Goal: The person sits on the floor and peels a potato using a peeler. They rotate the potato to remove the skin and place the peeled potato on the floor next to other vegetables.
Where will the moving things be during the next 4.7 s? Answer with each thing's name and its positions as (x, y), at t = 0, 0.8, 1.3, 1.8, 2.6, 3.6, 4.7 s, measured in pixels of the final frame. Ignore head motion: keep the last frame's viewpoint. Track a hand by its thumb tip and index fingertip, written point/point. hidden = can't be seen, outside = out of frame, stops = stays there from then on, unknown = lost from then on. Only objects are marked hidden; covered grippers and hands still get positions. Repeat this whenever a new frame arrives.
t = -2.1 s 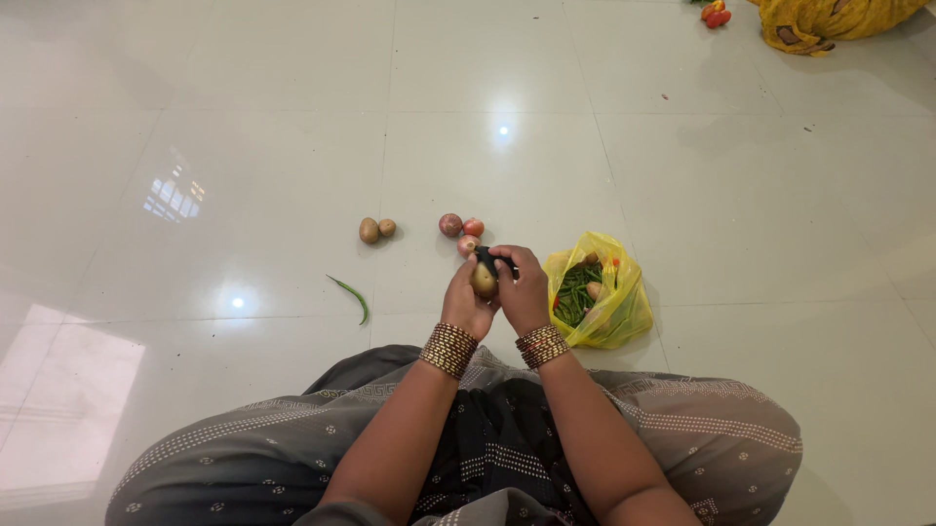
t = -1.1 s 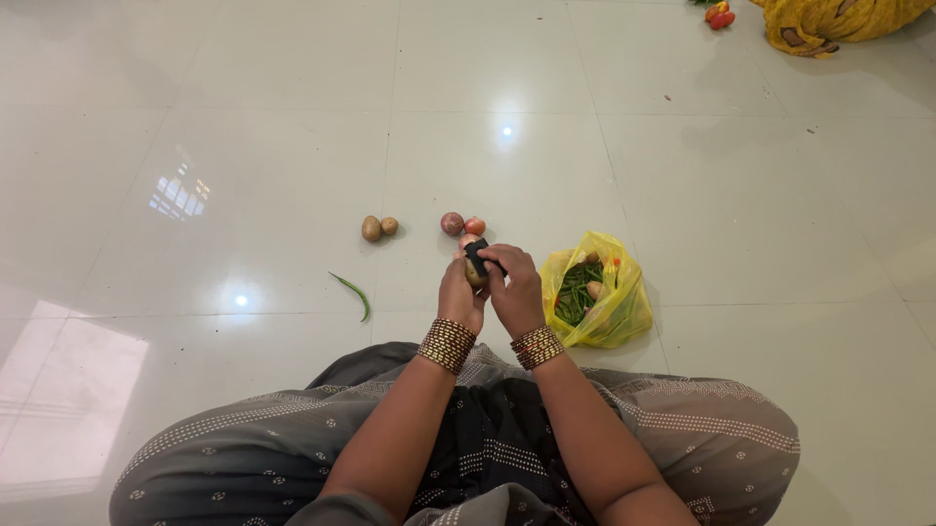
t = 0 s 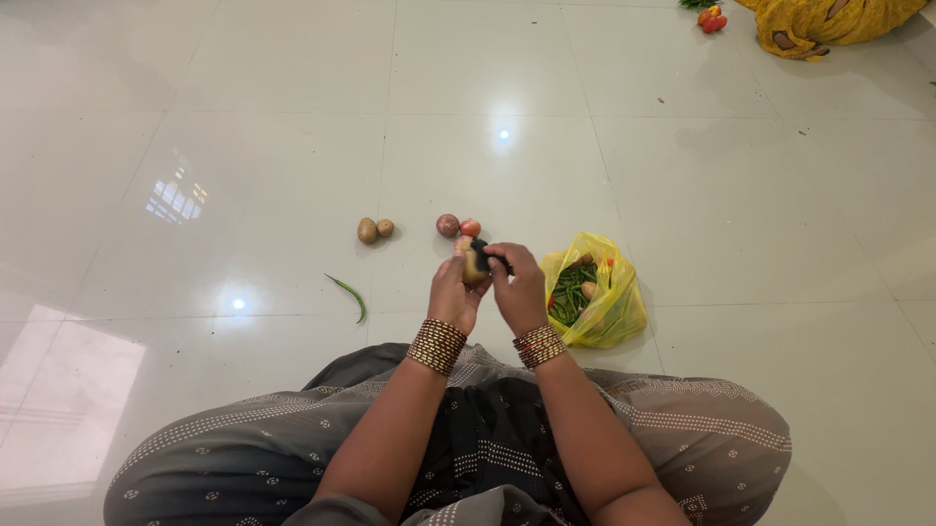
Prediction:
left hand: (456, 250)/(474, 243) (456, 250)/(473, 247) (465, 251)/(481, 262) (471, 253)/(484, 262) (464, 251)/(486, 258) (453, 245)/(477, 248) (471, 253)/(481, 257)

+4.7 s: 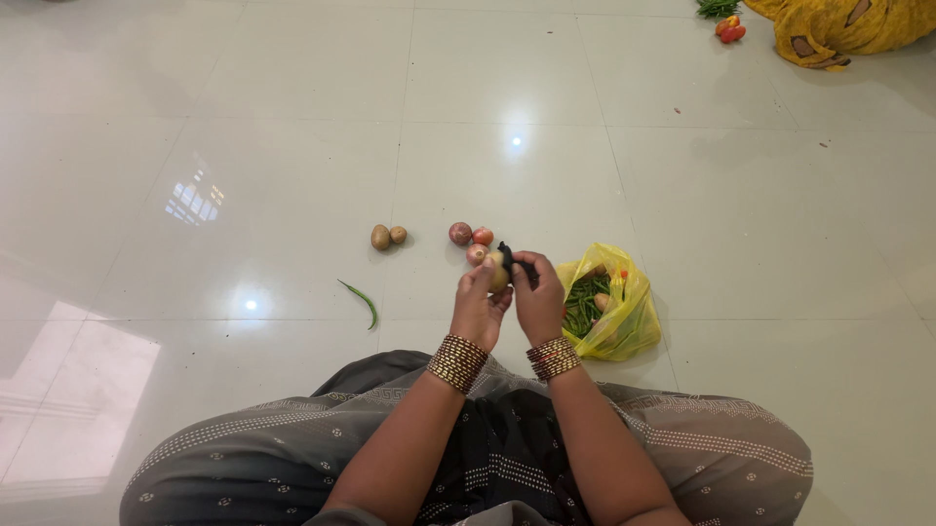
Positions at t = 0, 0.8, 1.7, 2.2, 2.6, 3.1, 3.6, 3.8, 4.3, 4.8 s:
light brown potato: (496, 272) (497, 265) (486, 274) (477, 275) (496, 275) (499, 253) (523, 245) (516, 248) (522, 265) (537, 256)
black peeler: (510, 262) (516, 263) (500, 266) (488, 269) (511, 261) (517, 252) (539, 240) (531, 242) (540, 260) (558, 252)
left hand: (484, 260)/(494, 264) (482, 253)/(489, 259) (469, 260)/(484, 247) (462, 257)/(481, 248) (479, 257)/(497, 246) (501, 243)/(503, 240) (523, 246)/(526, 224) (512, 248)/(519, 226) (522, 251)/(534, 249) (541, 261)/(541, 240)
right hand: (515, 266)/(515, 256) (525, 263)/(519, 255) (504, 270)/(504, 260) (494, 277)/(492, 266) (515, 265)/(516, 255) (511, 265)/(513, 246) (545, 256)/(539, 239) (540, 254)/(538, 236) (543, 276)/(547, 258) (564, 262)/(563, 239)

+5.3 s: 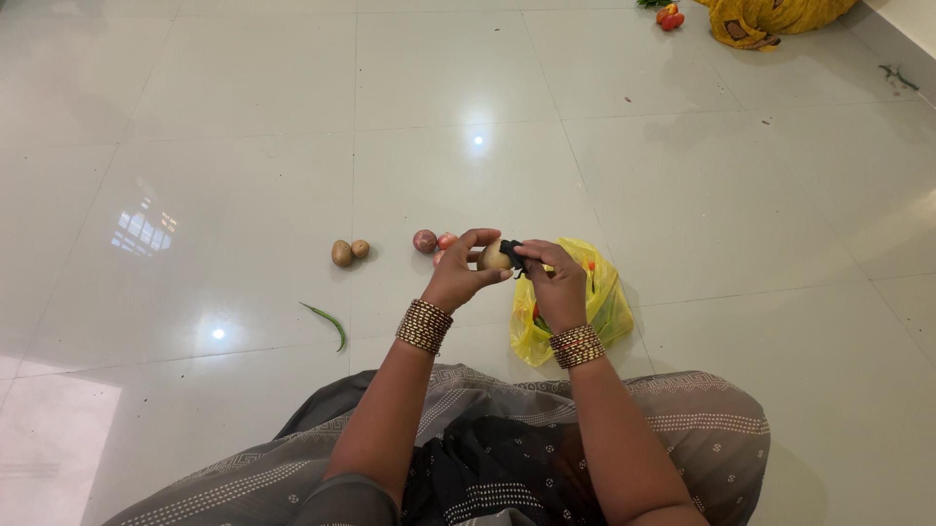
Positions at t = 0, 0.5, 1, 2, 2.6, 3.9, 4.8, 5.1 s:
left hand: (510, 277)/(498, 235) (512, 275)/(496, 228) (518, 286)/(507, 228) (512, 290)/(508, 231) (513, 282)/(513, 238) (493, 240)/(508, 237) (499, 247)/(516, 249) (477, 233)/(490, 243)
right hand: (528, 261)/(519, 249) (517, 259)/(521, 249) (531, 256)/(530, 244) (526, 257)/(526, 246) (529, 257)/(531, 247) (519, 258)/(521, 249) (527, 257)/(530, 248) (506, 267)/(507, 257)

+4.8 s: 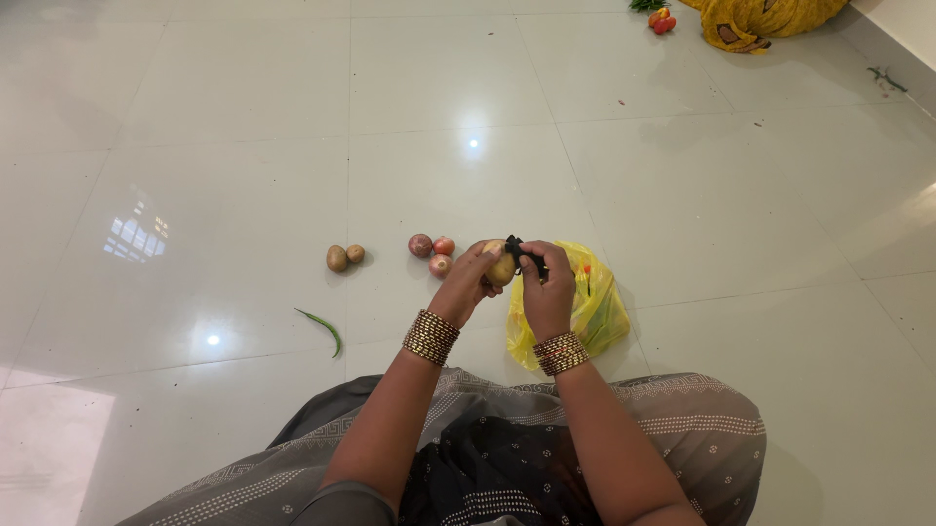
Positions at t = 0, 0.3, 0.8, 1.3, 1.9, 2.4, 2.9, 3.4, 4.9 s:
light brown potato: (499, 264) (483, 248) (487, 256) (491, 263) (488, 262) (481, 257) (487, 259) (492, 261) (481, 258)
black peeler: (519, 253) (498, 259) (503, 256) (510, 256) (505, 256) (493, 260) (501, 256) (509, 254) (500, 258)
left hand: (493, 248)/(510, 250) (471, 234)/(484, 244) (473, 241)/(491, 243) (480, 240)/(495, 249) (480, 241)/(492, 251) (470, 237)/(484, 248) (474, 234)/(493, 253) (476, 236)/(499, 257) (467, 233)/(488, 250)
right hand: (522, 258)/(525, 248) (500, 268)/(502, 258) (507, 263)/(508, 253) (514, 260)/(516, 251) (510, 261)/(511, 251) (497, 270)/(497, 259) (505, 265)/(506, 254) (513, 261)/(515, 249) (503, 266)/(506, 254)

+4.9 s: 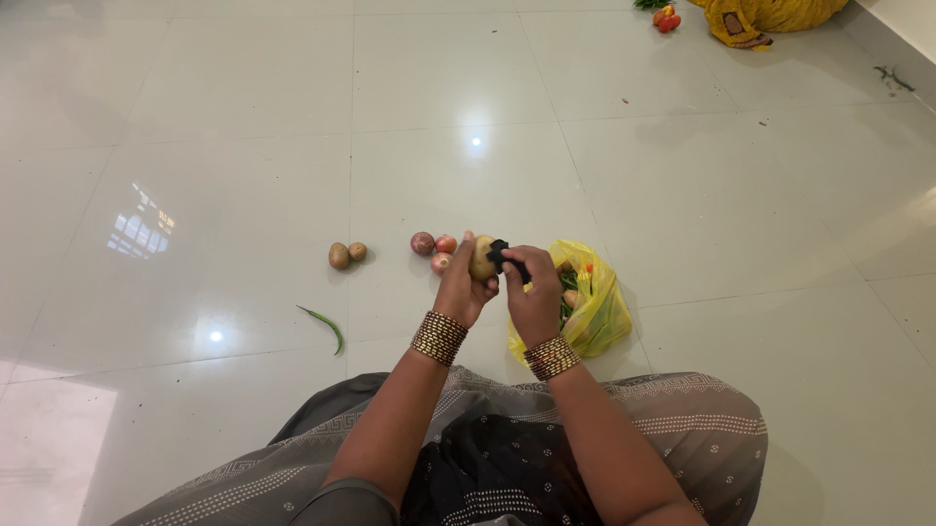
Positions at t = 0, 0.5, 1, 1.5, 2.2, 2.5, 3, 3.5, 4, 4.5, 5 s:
light brown potato: (483, 257) (489, 259) (484, 254) (479, 251) (481, 251) (491, 259) (482, 256) (493, 260) (501, 267) (478, 255) (487, 264)
left hand: (469, 233)/(490, 249) (472, 234)/(492, 254) (471, 232)/(487, 245) (464, 230)/(485, 248) (464, 228)/(483, 247) (482, 236)/(491, 250) (467, 232)/(481, 246) (483, 238)/(492, 250) (493, 245)/(499, 251) (462, 231)/(480, 247) (473, 237)/(495, 252)
right hand: (505, 265)/(508, 253) (511, 260)/(515, 251) (505, 263)/(510, 254) (502, 266)/(505, 254) (501, 268)/(504, 257) (510, 262)/(513, 252) (498, 269)/(499, 258) (510, 261)/(513, 251) (524, 255)/(524, 246) (497, 270)/(499, 260) (505, 263)/(508, 253)

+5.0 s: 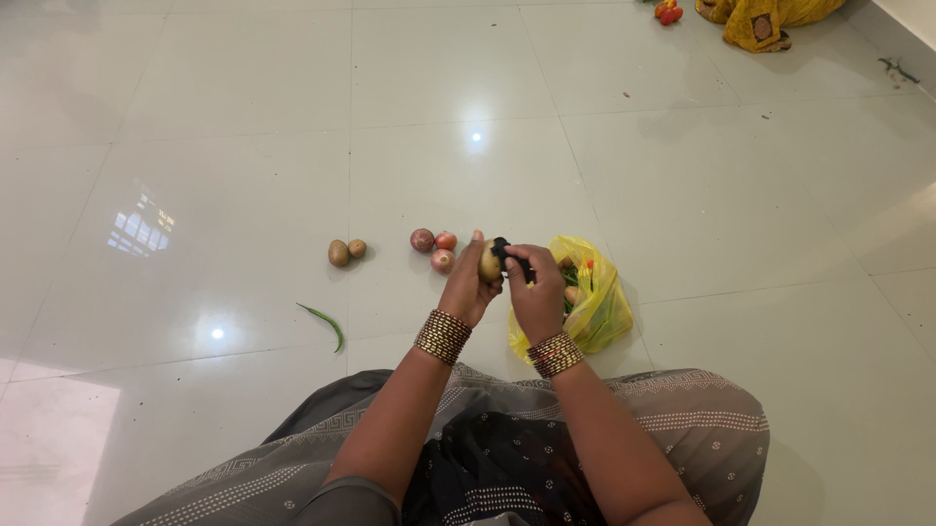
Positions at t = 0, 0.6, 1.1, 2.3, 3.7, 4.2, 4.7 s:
light brown potato: (490, 262) (496, 267) (488, 268) (471, 255) (474, 273) (465, 272) (476, 279)
black peeler: (505, 256) (512, 254) (501, 256) (484, 266) (488, 261) (479, 264) (488, 264)
left hand: (476, 233)/(497, 249) (492, 238)/(501, 254) (477, 231)/(493, 252) (457, 224)/(476, 244) (465, 237)/(472, 255) (454, 244)/(463, 256) (467, 249)/(479, 269)
right hand: (507, 260)/(510, 250) (514, 257)/(517, 248) (504, 263)/(507, 252) (487, 273)/(487, 263) (491, 264)/(493, 254) (483, 269)/(483, 258) (494, 267)/(493, 256)

